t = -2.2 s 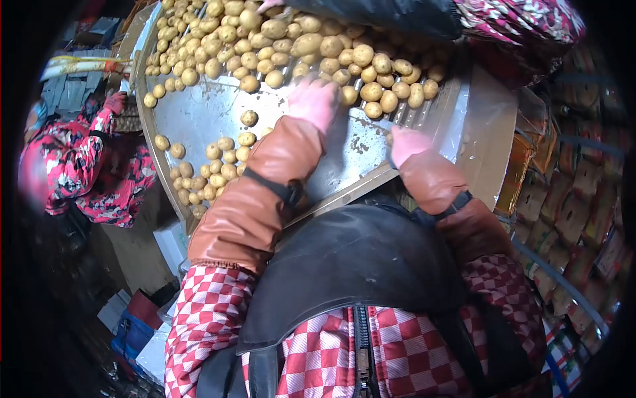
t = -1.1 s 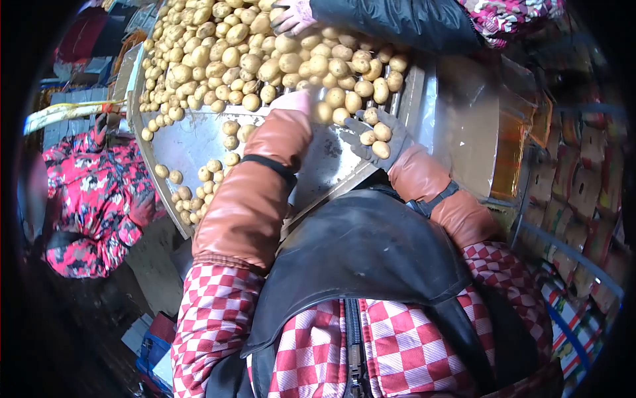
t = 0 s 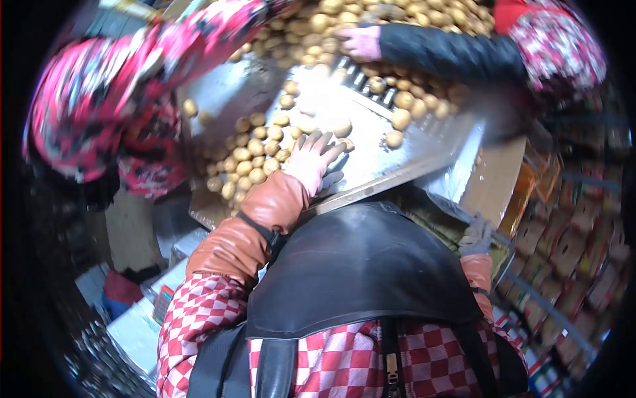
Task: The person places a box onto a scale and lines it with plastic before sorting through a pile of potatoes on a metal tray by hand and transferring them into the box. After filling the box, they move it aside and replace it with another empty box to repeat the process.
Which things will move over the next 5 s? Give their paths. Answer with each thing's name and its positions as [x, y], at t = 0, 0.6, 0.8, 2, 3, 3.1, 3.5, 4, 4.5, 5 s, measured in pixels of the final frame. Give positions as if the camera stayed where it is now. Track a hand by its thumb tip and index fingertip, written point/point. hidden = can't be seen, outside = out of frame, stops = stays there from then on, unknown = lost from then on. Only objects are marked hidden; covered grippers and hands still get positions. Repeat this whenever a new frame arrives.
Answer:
pair of large potatoes: hidden [305, 123] [305, 123] [318, 116] [407, 139] [434, 149] [526, 194] hidden hidden hidden
left hand: [339, 171]/[339, 146] [300, 184]/[292, 162] [264, 182]/[254, 175] [274, 126]/[271, 118] [287, 125]/[278, 110] [314, 140]/[311, 119] [336, 138]/[327, 118] [287, 175]/[280, 159] [266, 161]/[253, 150] [284, 103]/[280, 91]
right hand: [492, 228]/[485, 215] [369, 124]/[377, 105] [345, 137]/[343, 112] [319, 105]/[316, 99] [419, 131]/[404, 118] [441, 144]/[438, 125] [525, 189]/[534, 193] [434, 113]/[422, 102] [367, 114]/[366, 111] [333, 111]/[331, 119]

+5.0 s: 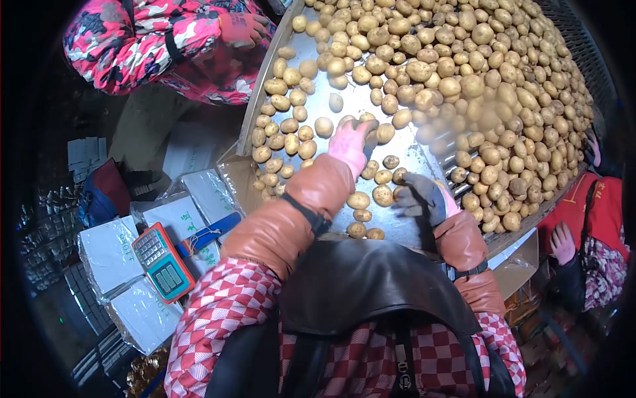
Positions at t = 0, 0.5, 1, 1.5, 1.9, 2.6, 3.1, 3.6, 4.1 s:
large blemished potato: [383, 195] [409, 178] [407, 198] [423, 218] [447, 249] [490, 319] hidden hidden hidden
large yellow potato: hidden hidden [299, 108] [419, 196] [454, 228] hidden hidden hidden hidden
left hand: [373, 138]/[377, 122] [293, 93]/[280, 81] [312, 112]/[295, 104] [356, 144]/[348, 122] [377, 203]/[386, 180] [367, 187]/[369, 165] [344, 219]/[342, 199] [340, 199]/[338, 183] [350, 140]/[338, 119]
right hand: [412, 180]/[403, 182] [429, 168]/[409, 158] [414, 175]/[394, 172] [443, 189]/[418, 177] [473, 236]/[458, 217] [491, 325]/[494, 312] [423, 217]/[426, 197] [413, 204]/[415, 198] [442, 190]/[435, 187]

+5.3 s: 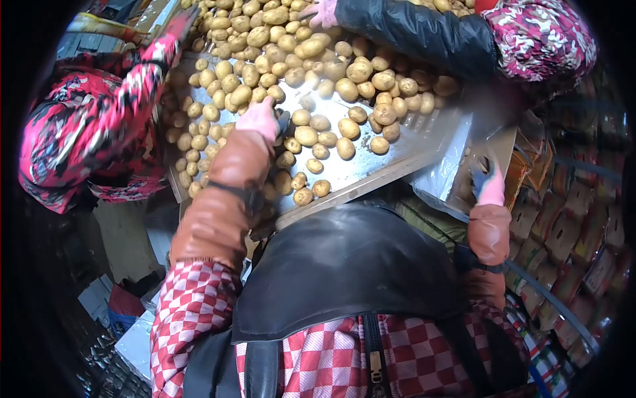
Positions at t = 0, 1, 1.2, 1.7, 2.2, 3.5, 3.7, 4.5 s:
large round potato: hidden [477, 154] [502, 178] [559, 178] hidden hidden hidden hidden
two yellow potatoes: hidden [429, 132] [481, 153] hidden hidden hidden hidden hidden
left hand: [287, 118]/[277, 101] [445, 133]/[442, 123] [467, 145]/[463, 133] [357, 127]/[356, 118] [328, 165]/[328, 150] [252, 107]/[236, 90] [254, 165]/[246, 151] [258, 101]/[265, 81]
right hand: [468, 159]/[482, 143] [470, 166]/[492, 141] [502, 181]/[502, 175] [546, 191]/[547, 187] [516, 228]/[510, 219] [310, 156]/[306, 149] [308, 142]/[304, 139] [290, 129]/[285, 125]

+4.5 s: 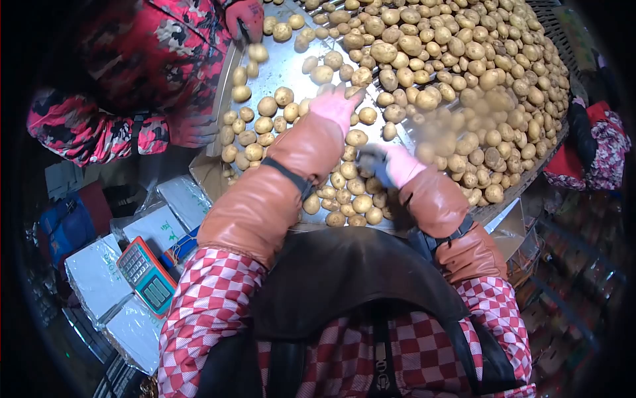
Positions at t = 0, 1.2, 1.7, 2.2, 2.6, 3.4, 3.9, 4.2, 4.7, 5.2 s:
brownish oval potato: hidden [434, 182] [434, 182] [434, 182] [446, 202] [470, 273] hidden hidden hidden hidden
large oval yellow potato: hidden hidden hidden hidden hidden [464, 237] [475, 236] [470, 236] [509, 258] hidden
left hand: [347, 110]/[363, 94] [364, 148]/[359, 120] [402, 207]/[402, 198] [340, 188]/[347, 168] [370, 184]/[390, 171] [474, 248]/[467, 233] [473, 253]/[483, 227] [463, 239]/[470, 223] [396, 203]/[408, 188] [383, 194]/[389, 178]
right hand: [366, 162]/[360, 153] [536, 247]/[536, 243] [471, 237]/[465, 227] [441, 193]/[443, 173] [447, 197]/[441, 171] [468, 247]/[457, 240] [514, 265]/[498, 251] [458, 249]/[479, 225] [517, 261]/[508, 254] [506, 227]/[502, 214]

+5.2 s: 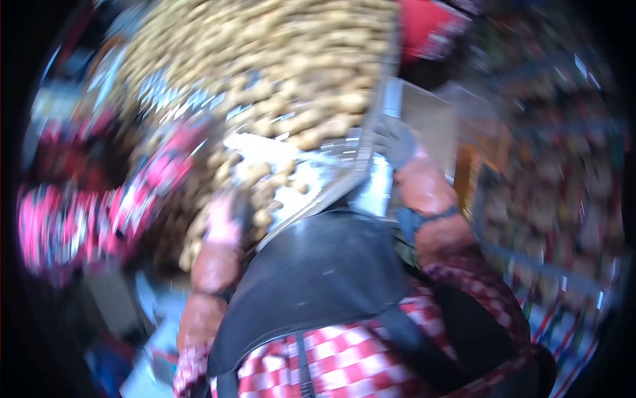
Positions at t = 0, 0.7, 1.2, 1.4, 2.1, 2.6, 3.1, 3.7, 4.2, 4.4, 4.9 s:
small oval potato: hidden [244, 178] [350, 162] [432, 158] hidden hidden hidden hidden hidden hidden hidden
left hand: [246, 204]/[240, 189] [210, 224]/[199, 212] [194, 239]/[190, 233] [181, 192]/[166, 182] [159, 200]/[157, 198] [239, 195]/[233, 171] [219, 241]/[208, 226] [160, 182]/[151, 170] [156, 224]/[149, 215] [151, 221]/[147, 213] [172, 183]/[171, 169]
right hand: [394, 123]/[381, 116] [253, 177]/[252, 162] [368, 155]/[344, 164] [432, 160]/[421, 155] [255, 220]/[245, 203] [261, 190]/[246, 179] [305, 164]/[305, 150] [241, 216]/[228, 199] [225, 168]/[222, 160] [212, 170]/[210, 162] [211, 179]/[211, 185]

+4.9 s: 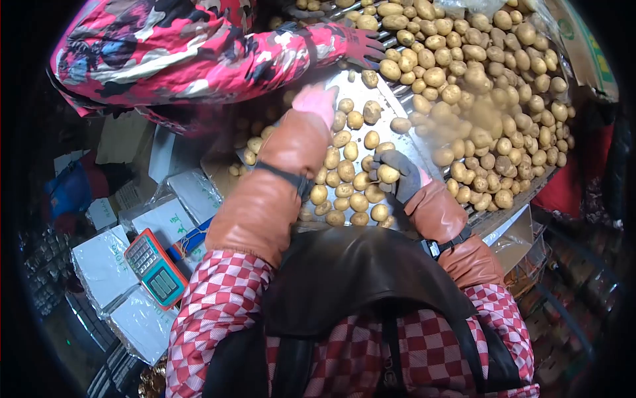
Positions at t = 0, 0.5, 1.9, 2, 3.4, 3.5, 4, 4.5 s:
left hand: [328, 105]/[337, 91] [369, 137]/[365, 124] [314, 118]/[308, 110] [320, 118]/[315, 109] [370, 171]/[374, 151] [355, 177]/[364, 159] [304, 196]/[304, 182] [277, 168]/[277, 156]
right hand: [393, 156]/[379, 154] [486, 214]/[482, 209] [428, 116]/[430, 112] [424, 131]/[425, 126] [447, 322]/[445, 315] [450, 306]/[445, 300] [445, 208]/[432, 201] [371, 186]/[369, 157]

